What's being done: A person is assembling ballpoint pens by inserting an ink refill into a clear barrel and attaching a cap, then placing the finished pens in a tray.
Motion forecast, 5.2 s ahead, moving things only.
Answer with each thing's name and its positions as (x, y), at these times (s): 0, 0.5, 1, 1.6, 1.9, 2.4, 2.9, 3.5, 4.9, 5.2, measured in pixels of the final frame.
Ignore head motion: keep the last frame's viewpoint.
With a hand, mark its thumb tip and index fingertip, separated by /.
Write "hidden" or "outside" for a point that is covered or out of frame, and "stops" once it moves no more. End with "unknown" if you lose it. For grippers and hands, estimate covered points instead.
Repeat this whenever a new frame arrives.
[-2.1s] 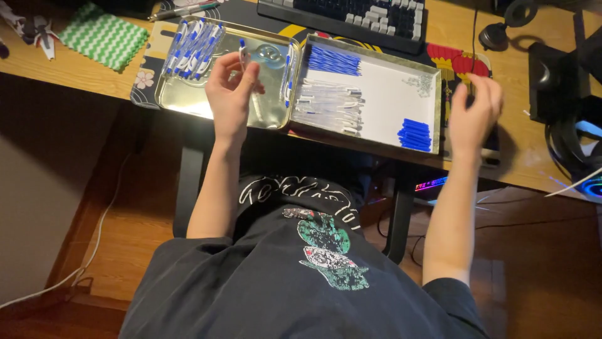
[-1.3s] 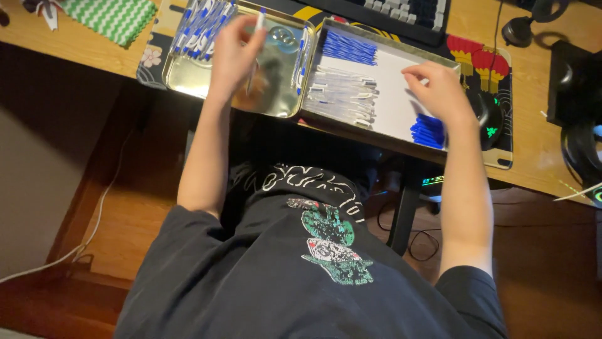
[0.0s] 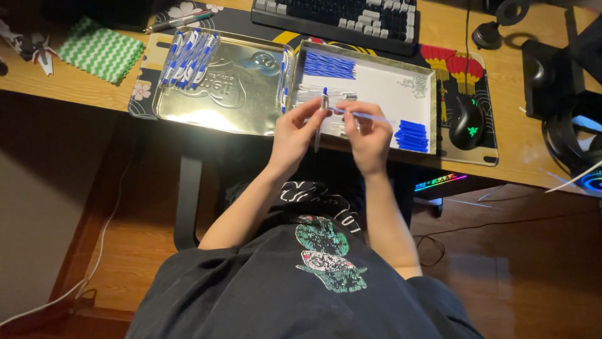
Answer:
clear ballpoint pen with white clip: (321, 119) (331, 117) (330, 120) (337, 131) (335, 132) (348, 132) (358, 149) (356, 151) (390, 129) (380, 117)
blue ink refill: (362, 115) (362, 139) (364, 141) (370, 130) (360, 145) (372, 126) (405, 146) (424, 139) (413, 143) (412, 133)
blue pen plunger: (325, 91) (321, 99) (314, 100) (327, 106) (323, 105) (349, 124) (371, 139) (412, 136) hidden hidden
left hand: (324, 110)/(324, 97) (333, 117)/(330, 107) (328, 117)/(325, 107) (343, 128)/(340, 111) (342, 128)/(341, 117) (348, 140)/(345, 129) (362, 155)/(360, 144) (356, 160)/(359, 154) (360, 146)/(362, 142) (360, 151)/(363, 147)
right hand: (344, 111)/(347, 110) (337, 125)/(340, 125) (347, 126)/(346, 127) (345, 125)/(343, 123) (338, 132)/(339, 127) (361, 127)/(354, 119) (373, 131)/(370, 129) (411, 138)/(411, 132) (380, 135)/(381, 126) (370, 128)/(370, 121)

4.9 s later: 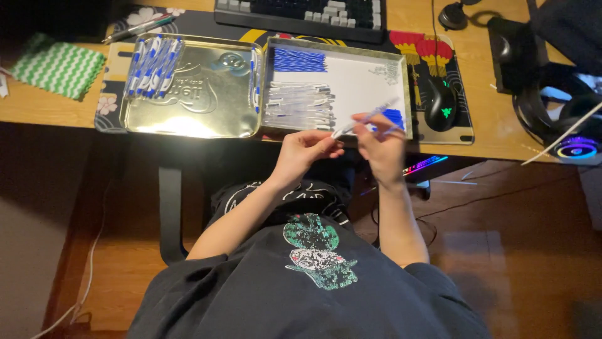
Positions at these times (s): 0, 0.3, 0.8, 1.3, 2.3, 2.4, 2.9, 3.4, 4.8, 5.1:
clear ballpoint pen with white clip: (363, 119) (352, 108) (459, 50) (432, 80) (410, 75) (410, 76) (410, 73) (402, 78) (312, 99) hidden
blue ink refill: (387, 130) (384, 120) (488, 93) (466, 101) (449, 88) (449, 89) (431, 83) (412, 75) hidden (297, 118)
blue ink refill: hidden hidden (352, 126) (273, 67) (241, 49) (238, 49) (229, 46) (243, 56) (234, 50) (231, 51)
left hand: (335, 138)/(338, 134) (336, 143)/(339, 139) (337, 146)/(341, 146) (275, 99)/(279, 95) (249, 86)/(253, 81) (248, 86)/(251, 81) (240, 82)/(245, 80) (252, 87)/(251, 84) (248, 86)/(248, 83) (245, 87)/(247, 84)
right hand: (353, 125)/(354, 116) (342, 119)/(342, 112) (437, 78)/(430, 67) (418, 86)/(415, 76) (418, 87)/(403, 86) (416, 87)/(403, 86) (414, 87)/(397, 90) (403, 88)/(393, 96) (334, 107)/(329, 100) (301, 131)/(297, 121)

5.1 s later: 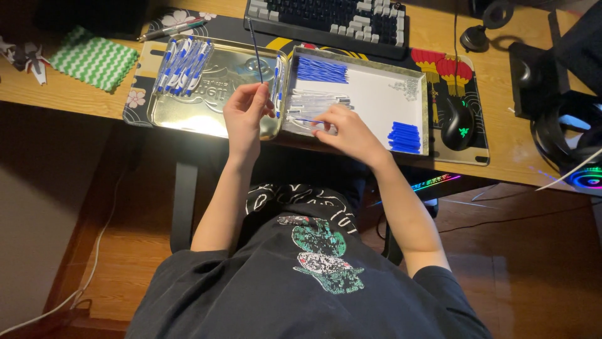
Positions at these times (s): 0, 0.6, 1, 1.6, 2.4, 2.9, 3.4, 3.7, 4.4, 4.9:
blue ink refill: (312, 121) (384, 105) (451, 73) (412, 80) (348, 100) hidden hidden hidden (365, 97) (355, 140)
blue ink refill: (256, 52) (327, 94) (326, 97) (319, 84) (336, 110) hidden hidden hidden hidden hidden
clear ballpoint pen with white clip: hidden hidden hidden hidden hidden hidden hidden (215, 80) (308, 115) (307, 115)
blue pen plunger: hidden hidden hidden hidden hidden hidden hidden hidden (282, 125) (282, 111)
left hand: (266, 87)/(268, 84) (314, 113)/(311, 109) (310, 115)/(310, 115) (300, 110)/(301, 112) (325, 124)/(326, 112) (227, 78)/(224, 67) (222, 97)/(216, 97) (213, 96)/(211, 94) (312, 119)/(299, 93) (307, 116)/(304, 102)
right hand: (316, 134)/(312, 124) (353, 85)/(350, 67) (406, 53)/(402, 53) (414, 83)/(419, 81) (346, 88)/(339, 95) (313, 70)/(317, 56) (309, 80)/(322, 74) (336, 68)/(330, 80) (353, 108)/(324, 111) (322, 126)/(312, 121)

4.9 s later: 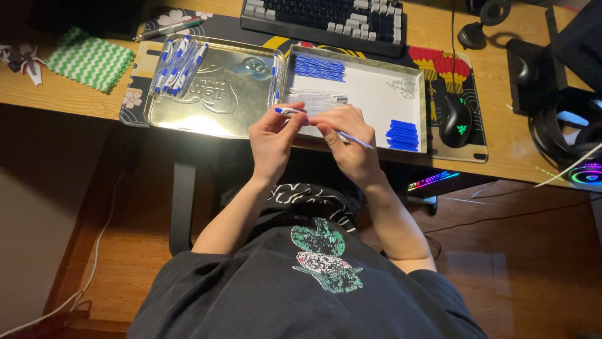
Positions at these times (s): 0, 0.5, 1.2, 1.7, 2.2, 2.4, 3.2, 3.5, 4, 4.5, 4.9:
blue ink refill: (351, 138) (343, 136) (410, 110) (450, 104) (462, 104) (458, 104) (466, 103) (465, 103) (463, 98) (460, 96) (443, 85)
clear ballpoint pen with white clip: (303, 114) (304, 110) (309, 121) (283, 111) (277, 107) (275, 107) (274, 122) (269, 130) (268, 121) (268, 104) (262, 98)
blue pen plunger: (278, 110) (279, 106) (288, 110) (263, 85) (257, 76) (250, 74) (265, 87) (269, 89) (261, 89) stops
black computer mouse: (454, 121) (454, 121) (454, 121) (458, 119) (460, 117) (458, 118) (461, 117) (461, 117) (462, 112) (459, 112) (447, 108)
left hand: (303, 115)/(300, 101) (301, 111)/(298, 96) (313, 121)/(312, 112) (286, 102)/(286, 93) (281, 96)/(274, 78) (278, 93)/(260, 67) (273, 94)/(273, 86) (271, 94)/(276, 94) (260, 89)/(270, 87) (257, 90)/(268, 85) (252, 90)/(276, 111)
right hand: (318, 125)/(308, 120) (315, 120)/(308, 115) (393, 104)/(367, 103) (450, 107)/(459, 98) (449, 113)/(468, 99) (446, 115)/(462, 102) (452, 113)/(469, 101) (452, 113)/(468, 101) (451, 108)/(466, 94) (447, 107)/(462, 93) (436, 106)/(448, 90)

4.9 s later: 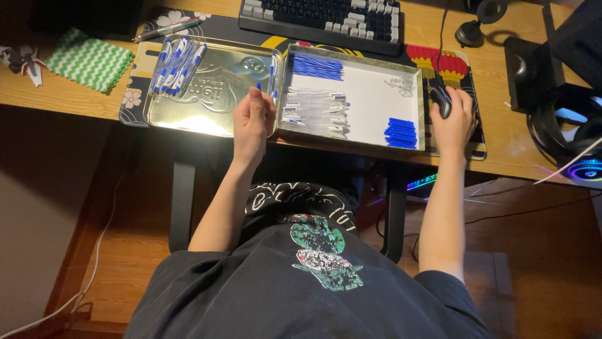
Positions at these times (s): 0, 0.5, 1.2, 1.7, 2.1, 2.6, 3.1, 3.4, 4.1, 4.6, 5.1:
blue ink refill: (442, 85) (454, 88) (468, 91) (393, 160) (416, 131) (428, 127) (412, 127) (402, 127) (495, 29) (469, 35) (447, 40)
clear ballpoint pen with white clip: (262, 98) hidden hidden (342, 165) (323, 151) (299, 132) (357, 129) (369, 118) (452, 43) hidden hidden
blue pen plunger: (259, 87) (278, 95) (305, 105) (359, 153) (401, 128) hidden hidden hidden hidden hidden hidden
blue ink refill: hidden hidden hidden hidden hidden hidden hidden hidden hidden (259, 60) (283, 65)
left hand: (252, 90)/(275, 111) (268, 94)/(286, 101) (300, 112)/(311, 119) (347, 163)/(347, 171) (327, 134)/(334, 136) (297, 111)/(303, 113) (321, 120)/(327, 117) (336, 131)/(342, 128) (320, 125)/(327, 121) (258, 89)/(266, 86) (266, 91)/(272, 87)
right hand: (435, 105)/(447, 89) (443, 99)/(457, 86) (465, 90)/(464, 78) (362, 151)/(354, 151) (407, 130)/(410, 125) (410, 127)/(408, 124) (365, 138)/(360, 125) (360, 123)/(359, 113) (457, 17)/outside (341, 95)/(341, 89) (319, 99)/(314, 92)

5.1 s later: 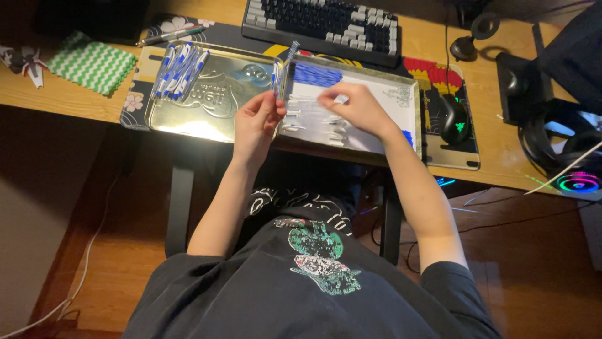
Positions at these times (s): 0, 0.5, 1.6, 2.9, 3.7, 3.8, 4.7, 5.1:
blue ink refill: (450, 52) (431, 56) (442, 78) (441, 138) stops
blue ink refill: (287, 71) (309, 93) hidden (324, 88) stops
black computer mouse: (452, 120) (452, 120) (452, 120) (473, 123) stops
left hand: (271, 96)/(276, 92) (293, 105)/(297, 102) (294, 73)/(294, 76) (306, 78)/(307, 75) (252, 72)/(247, 79) (239, 71)/(228, 72) (199, 83)/(206, 78) (210, 80)/(213, 74)
right hand: (322, 106)/(317, 98) (387, 50)/(382, 51) (442, 81)/(439, 82) (464, 115)/(470, 107) stops

